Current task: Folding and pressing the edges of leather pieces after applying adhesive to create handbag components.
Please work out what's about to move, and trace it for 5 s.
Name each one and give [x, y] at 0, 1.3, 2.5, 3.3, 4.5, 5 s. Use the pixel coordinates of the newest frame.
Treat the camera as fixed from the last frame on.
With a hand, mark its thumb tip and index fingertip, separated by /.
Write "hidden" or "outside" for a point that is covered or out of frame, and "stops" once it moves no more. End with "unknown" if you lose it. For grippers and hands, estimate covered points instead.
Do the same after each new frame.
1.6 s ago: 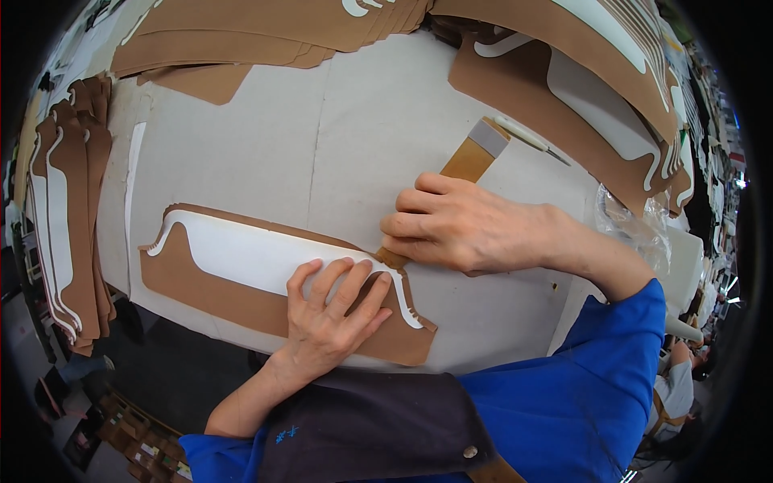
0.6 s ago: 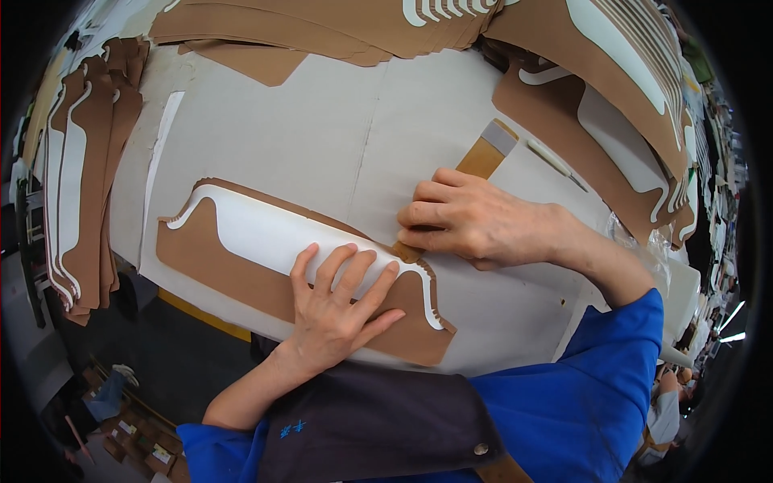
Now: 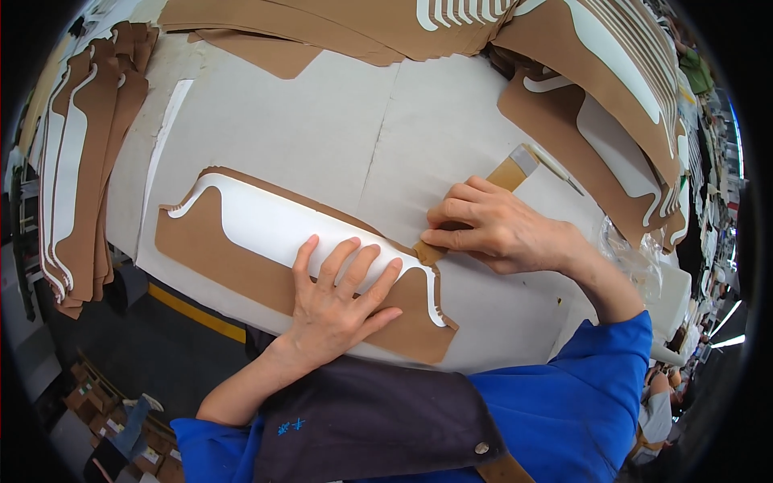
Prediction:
brown leather piece with white backing: [300, 256] [300, 257] [316, 251] [322, 254] [342, 268] [341, 265]
flat bamboo folding tool with taped end: [478, 203] [516, 215] hidden [515, 257] stops
left hand: [391, 310]/[393, 266] [362, 268]/[368, 233] [389, 239]/[402, 220] [387, 239]/[400, 222] [416, 255]/[431, 243] [423, 254]/[437, 245]
right hand: [459, 248]/[431, 239] [483, 245]/[466, 223] [458, 219]/[458, 211] [424, 235]/[425, 228] [427, 267]/[445, 267] [569, 195]/[577, 182]

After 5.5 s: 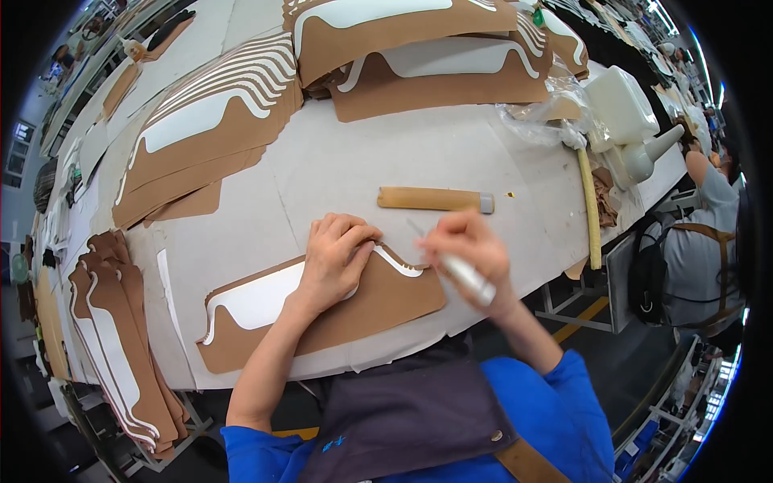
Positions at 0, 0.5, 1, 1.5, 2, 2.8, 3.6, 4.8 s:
flat bamboo folding tool with taped end: [436, 199] [436, 199] [436, 199] [436, 199] [436, 199] [436, 199] [442, 210] [455, 222]
white-handled awl: [454, 266] [403, 308] [396, 294] [394, 299] [400, 301] [505, 222] [513, 214] [513, 214]
left hand: [367, 246]/[375, 237] [370, 244]/[377, 235] [370, 244]/[376, 237] [367, 246]/[382, 238] [360, 257]/[380, 240] [354, 277]/[374, 257] [360, 277]/[377, 250] [364, 288]/[377, 265]
right hand: [425, 261]/[418, 241] [392, 303]/[391, 282] [390, 294]/[388, 273] [388, 295]/[385, 277] [394, 302]/[388, 283] [515, 229]/[509, 200] [443, 224]/[419, 200] [450, 244]/[419, 223]

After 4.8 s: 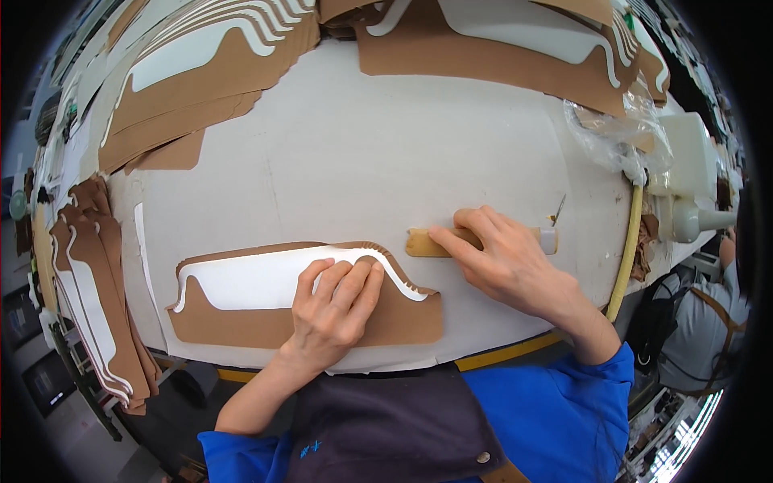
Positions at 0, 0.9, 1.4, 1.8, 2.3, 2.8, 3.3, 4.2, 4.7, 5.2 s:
brown leather piece with white backing: [304, 296] [283, 300] [283, 299] [282, 299] [280, 299] [274, 299] [276, 298] [252, 304] stops
flat bamboo folding tool with taped end: [483, 242] [385, 163] [365, 163] [348, 164] [325, 167] [288, 172] [248, 184] [197, 198] [193, 197] [189, 201]
left hand: [356, 285]/[377, 265] [360, 291]/[348, 256] [360, 288]/[339, 257] [362, 291]/[333, 262] [349, 294]/[321, 268] [339, 293]/[311, 267] [332, 294]/[303, 269] [256, 291]/[219, 276] stops
right hand: [469, 259]/[439, 228] [401, 218]/[368, 232] [384, 217]/[358, 229] [369, 212]/[341, 232] [347, 212]/[317, 234] [315, 210]/[283, 236] [275, 213]/[247, 240] [219, 224]/[202, 248] [215, 221]/[200, 247] [208, 230]/[195, 252]

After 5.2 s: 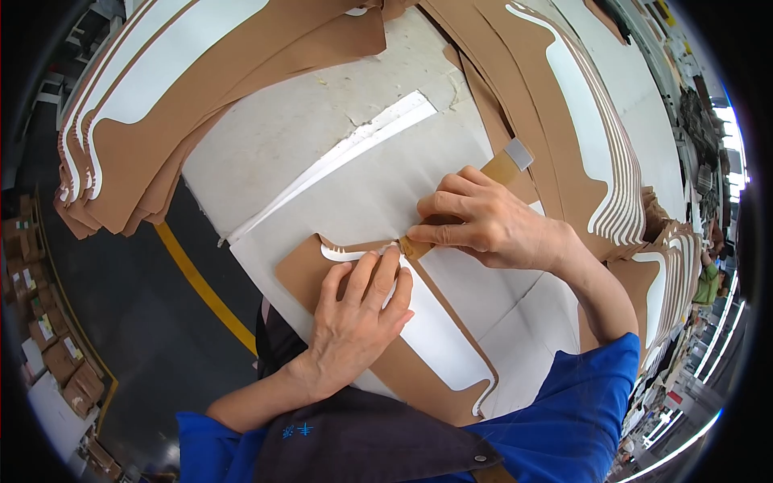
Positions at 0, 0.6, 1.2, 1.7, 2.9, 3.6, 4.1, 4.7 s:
brown leather piece with white backing: [399, 324] [397, 322] [394, 322] [400, 336] [433, 358] [428, 353] stops
flat bamboo folding tool with taped end: [467, 199] [448, 175] [414, 162] [443, 189] [515, 403] [524, 397] stops
white-handled awl: [515, 426] [515, 426] [515, 426] [515, 426] [515, 426] [515, 426] [476, 412] [459, 383]
left hand: [399, 313]/[405, 269] [401, 314]/[396, 270] [390, 313]/[392, 274] [386, 308]/[388, 270] [448, 362]/[476, 353] [450, 359]/[467, 354] [465, 349]/[495, 336] [467, 352]/[495, 340]
right hand: [447, 240]/[418, 236] [438, 230]/[409, 233] [405, 233]/[398, 233] [407, 241]/[397, 240] [496, 379]/[521, 367] [537, 396]/[553, 396] [480, 400]/[499, 392] [454, 375]/[475, 362]

